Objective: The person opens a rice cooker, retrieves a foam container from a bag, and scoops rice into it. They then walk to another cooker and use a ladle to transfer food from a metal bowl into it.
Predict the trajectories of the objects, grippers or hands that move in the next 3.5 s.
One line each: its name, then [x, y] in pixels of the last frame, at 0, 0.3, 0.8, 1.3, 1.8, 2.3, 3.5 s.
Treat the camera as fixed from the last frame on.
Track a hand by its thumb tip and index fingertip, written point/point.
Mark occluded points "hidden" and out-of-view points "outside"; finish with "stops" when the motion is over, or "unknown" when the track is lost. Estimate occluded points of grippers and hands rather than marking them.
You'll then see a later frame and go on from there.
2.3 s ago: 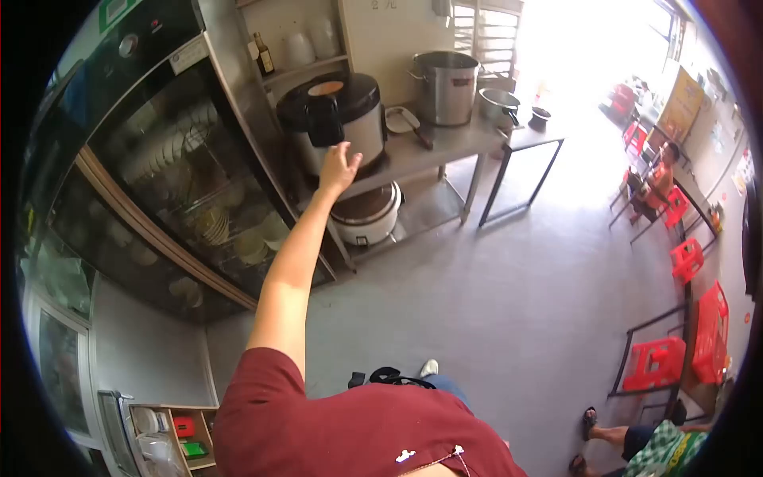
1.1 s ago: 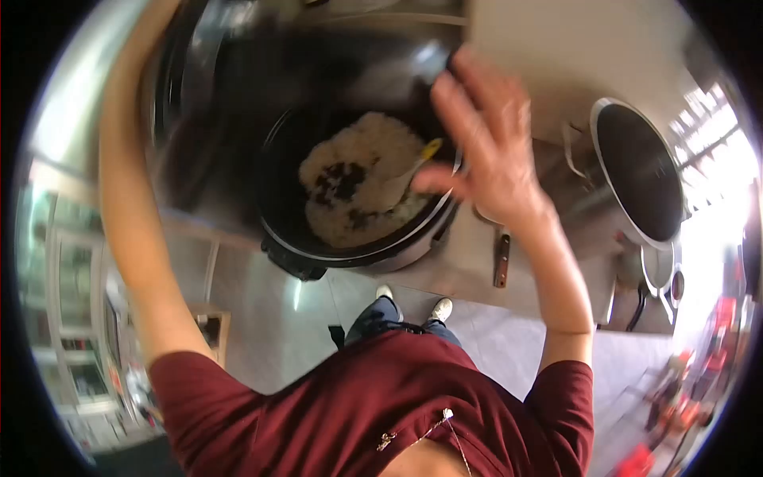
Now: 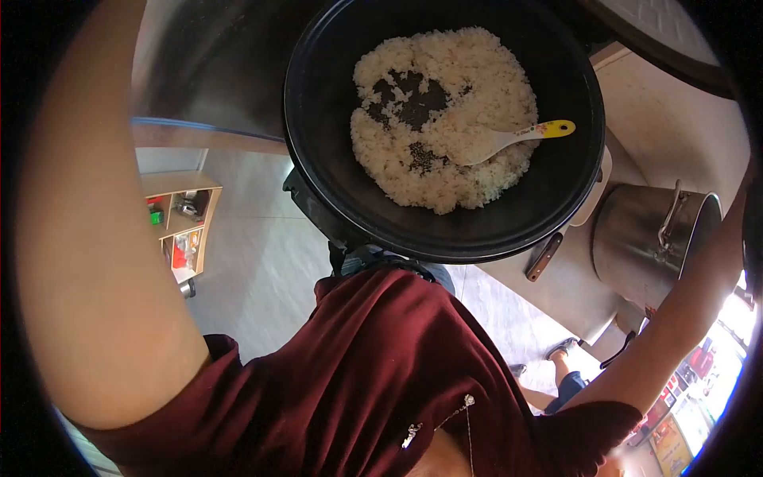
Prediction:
black rice cooker lid: [668, 36] [651, 8] hidden outside hidden hidden hidden

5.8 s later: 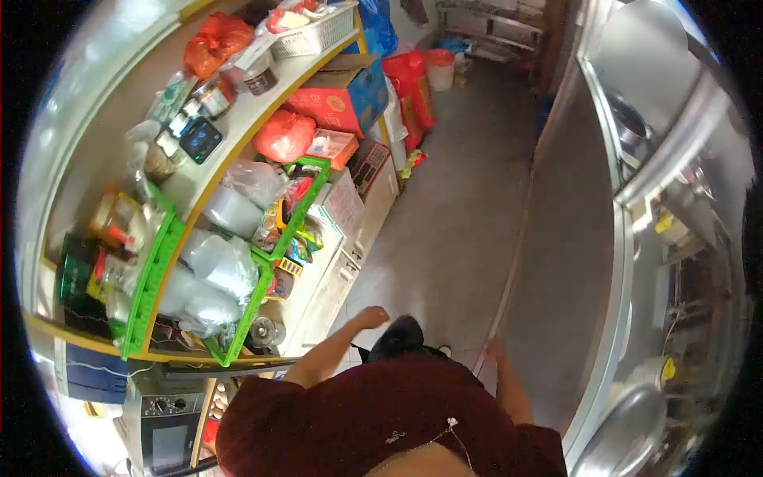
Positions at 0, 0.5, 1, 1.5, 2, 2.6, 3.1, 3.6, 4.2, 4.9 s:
white foam clamshell container: hidden hidden hidden hidden hidden hidden outside [396, 84] [319, 242] [266, 473]
left hand: [386, 321]/[386, 317] [424, 150]/[424, 148] outside outside outside outside outside [435, 90]/[432, 97] [344, 266]/[342, 283] outside
right hand: [484, 348]/[486, 348] [494, 212]/[492, 217] [506, 143]/[502, 143] [400, 48]/[395, 56] [375, 28]/[365, 37] [376, 34]/[369, 41] [398, 51]/[395, 55] [411, 64]/[389, 79] [309, 213]/[304, 226] [206, 444]/[221, 449]

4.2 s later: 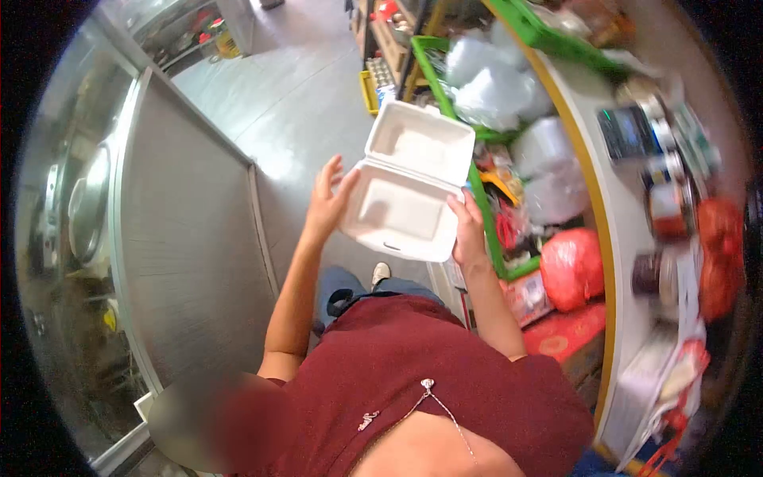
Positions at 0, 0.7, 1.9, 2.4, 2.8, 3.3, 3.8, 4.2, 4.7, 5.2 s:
white foam clamshell container: [409, 179] [296, 1] outside outside outside outside outside outside outside hidden
left hand: [354, 175]/[346, 162] outside outside outside outside outside outside outside outside unknown
right hand: [452, 198]/[450, 186] outside outside outside outside outside outside outside outside outside

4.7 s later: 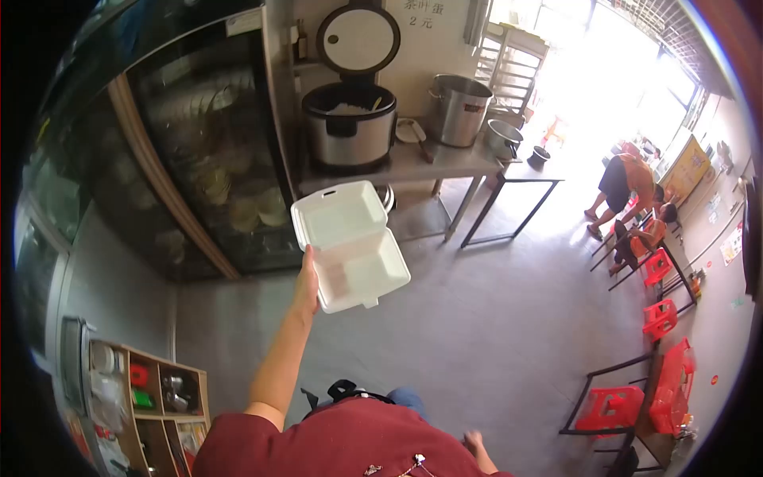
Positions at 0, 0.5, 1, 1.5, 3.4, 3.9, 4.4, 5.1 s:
white foam clamshell container: [349, 244] [339, 82] [338, 69] [335, 84] hidden hidden hidden [331, 78]
white rice paddle with yellow handle: [377, 104] [377, 104] [377, 104] [369, 112] [372, 121] hidden hidden [354, 66]
left hand: [308, 246]/[326, 247] [317, 82]/[323, 86] [312, 51]/[315, 55] [313, 64]/[313, 70] [316, 62]/[314, 67] unknown
right hand: [463, 435]/[461, 436] [485, 265]/[485, 270] [399, 90]/[399, 89] [377, 100]/[374, 101] [376, 107]/[374, 110] unknown

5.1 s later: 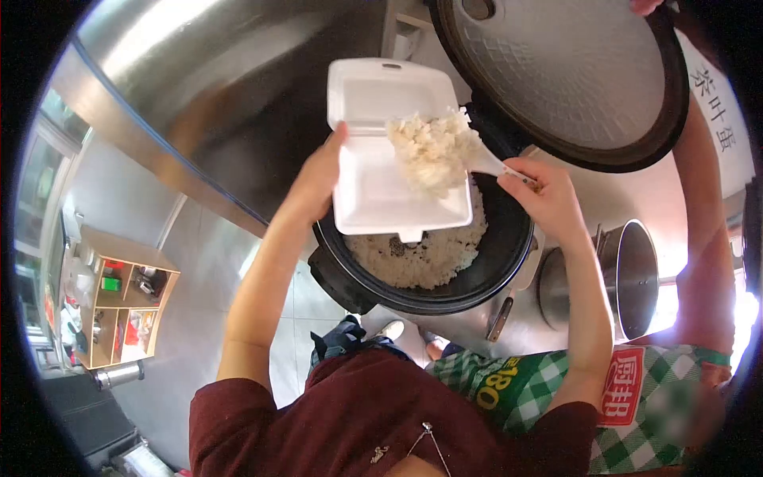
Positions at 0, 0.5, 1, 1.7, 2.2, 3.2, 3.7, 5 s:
white foam clamshell container: [397, 143] [399, 145] [400, 145] [397, 145] [391, 145] [362, 129] [362, 143] [382, 178]
white rice paddle with yellow handle: [475, 155] [463, 146] [454, 172] [442, 180] [461, 157] [476, 168] [480, 209] [455, 248]
left hand: [341, 125]/[364, 138] [339, 134]/[366, 143] [341, 133]/[368, 144] [342, 134]/[366, 141] [340, 139]/[362, 140] [311, 119]/[332, 117] [307, 127]/[325, 124] [331, 134]/[341, 129]
right hand: [504, 183]/[504, 174] [493, 174]/[497, 165] [493, 190]/[497, 180] [496, 194]/[497, 184] [489, 186]/[493, 177] [504, 186]/[509, 186] [505, 208]/[506, 207] [476, 241]/[477, 237]

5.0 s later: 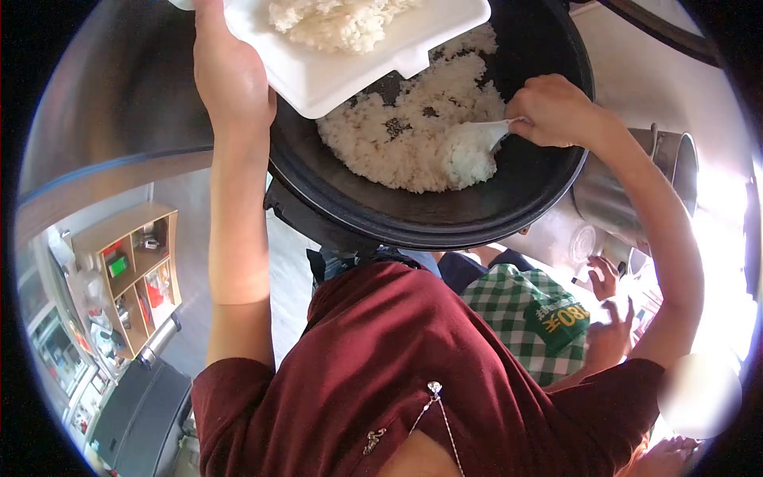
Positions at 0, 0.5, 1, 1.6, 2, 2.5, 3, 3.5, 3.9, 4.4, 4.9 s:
white foam clamshell container: [340, 36] [331, 24] outside outside outside outside outside outside outside outside outside
white rice paddle with yellow handle: [486, 135] [457, 152] [552, 69] outside [621, 51] [538, 14] [547, 87] [572, 13] [623, 64] [505, 24] [500, 51]
left hand: [206, 1]/outside outside outside [240, 1]/outside [253, 4]/[323, 0] outside/[336, 1] outside outside outside outside outside
right hand: [520, 128]/[521, 120] [485, 153]/[483, 142] [616, 107]/[600, 98] [632, 82]/[645, 60] [664, 134]/[675, 111] [628, 107]/[646, 86] [641, 153]/[650, 136] [636, 110]/[631, 84] [672, 115]/[666, 105] [538, 46]/[536, 40] [541, 66]/[542, 62]

